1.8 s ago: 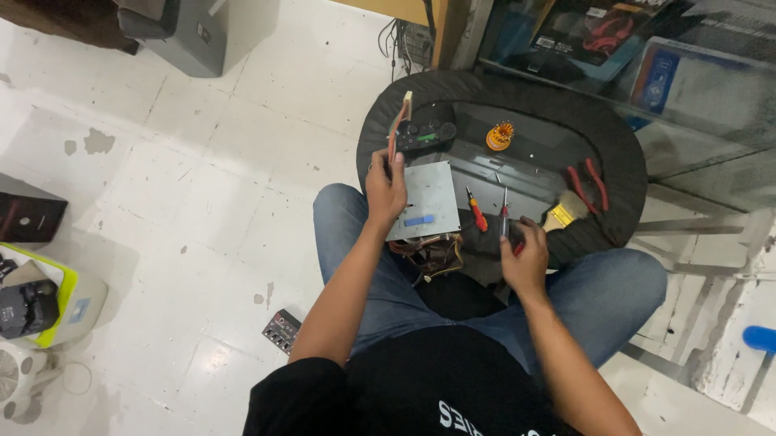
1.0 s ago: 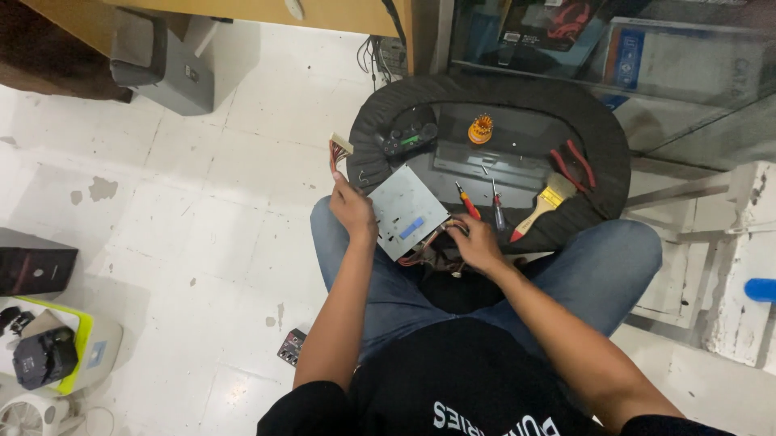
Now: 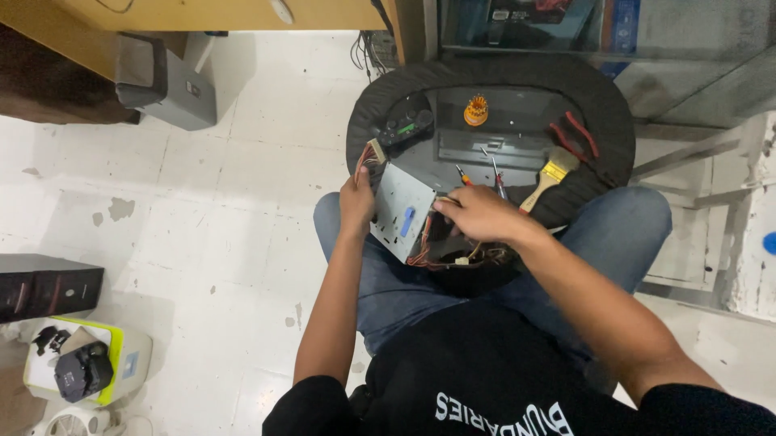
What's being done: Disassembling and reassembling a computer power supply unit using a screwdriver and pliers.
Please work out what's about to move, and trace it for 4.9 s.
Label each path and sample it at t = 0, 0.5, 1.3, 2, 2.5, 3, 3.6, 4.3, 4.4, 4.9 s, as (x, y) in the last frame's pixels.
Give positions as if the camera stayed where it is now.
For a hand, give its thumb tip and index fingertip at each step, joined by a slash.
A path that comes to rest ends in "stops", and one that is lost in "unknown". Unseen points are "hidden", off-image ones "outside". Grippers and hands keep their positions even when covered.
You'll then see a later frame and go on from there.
grey power supply unit with cables: (410, 216) (413, 216) (401, 188) (401, 185) (398, 185) (401, 186) (397, 183) (394, 183) (395, 183) (401, 185)
left hand: (364, 166)/(367, 175) (387, 168)/(379, 185) (365, 176)/(348, 168) (402, 195)/(358, 164) (371, 177)/(355, 163) (368, 155)/(357, 157) (379, 206)/(370, 197) (401, 202)/(365, 187) (403, 201)/(366, 187) (407, 244)/(371, 154)
right hand: (437, 207)/(446, 228) (416, 189)/(430, 208) (398, 167)/(396, 150) (438, 184)/(427, 151) (438, 188)/(427, 151) (425, 156)/(427, 149) (383, 187)/(423, 145) (379, 182)/(423, 145) (380, 190)/(425, 144) (389, 189)/(420, 144)

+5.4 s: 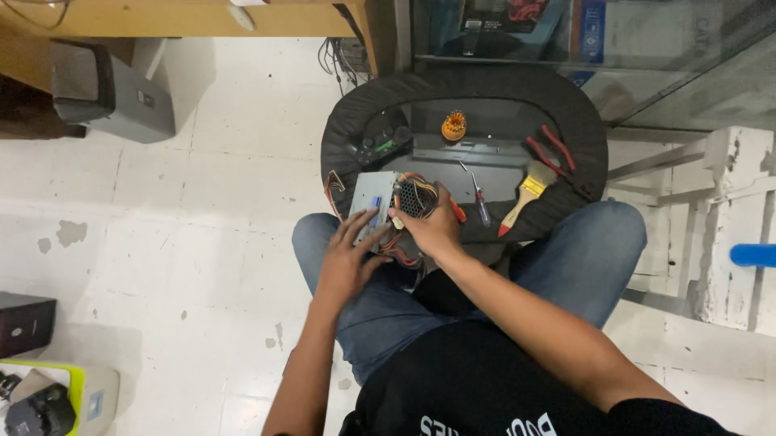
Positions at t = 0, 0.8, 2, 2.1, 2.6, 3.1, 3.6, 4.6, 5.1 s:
clear-handled screwdriver: (480, 202) (480, 202) (476, 194) (483, 192) (489, 179) (488, 173) (486, 177) (483, 190) (485, 192)
left hand: (390, 260)/(391, 225) (390, 254)/(364, 214) stops
right hand: (385, 210)/(433, 183) (402, 207)/(407, 202) (479, 206)/(486, 195) (481, 205)/(488, 191) (485, 180)/(484, 174) (483, 174)/(484, 172) (483, 184)/(484, 176) (481, 193)/(480, 184) (480, 196)/(484, 190)

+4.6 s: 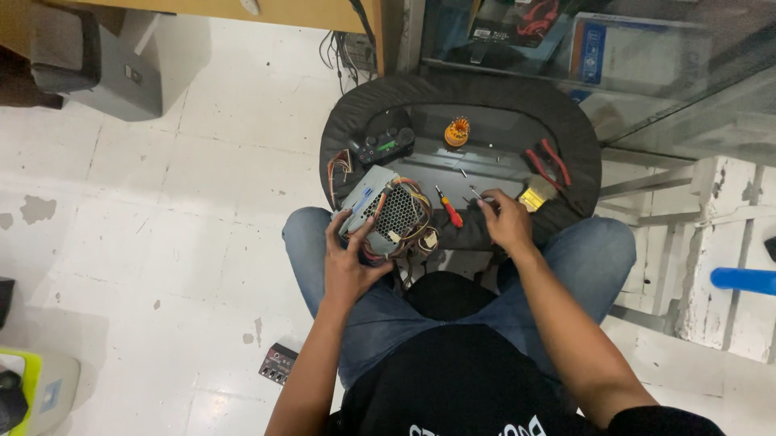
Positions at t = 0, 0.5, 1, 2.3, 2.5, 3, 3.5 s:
clear-handled screwdriver: (485, 201) (486, 203) (489, 211) (488, 208) (470, 206) (428, 219) (442, 226)
left hand: (393, 258)/(371, 218) (390, 259)/(371, 219) (391, 259)/(371, 219) (372, 212)/(360, 201) (363, 210)/(363, 193) (397, 217)/(378, 200) (401, 218)/(399, 215)
right hand: (482, 203)/(481, 195) (480, 206)/(484, 201) (486, 212)/(485, 208) (471, 206)/(468, 198) (455, 203)/(450, 194) (415, 219)/(409, 208) (427, 228)/(420, 218)

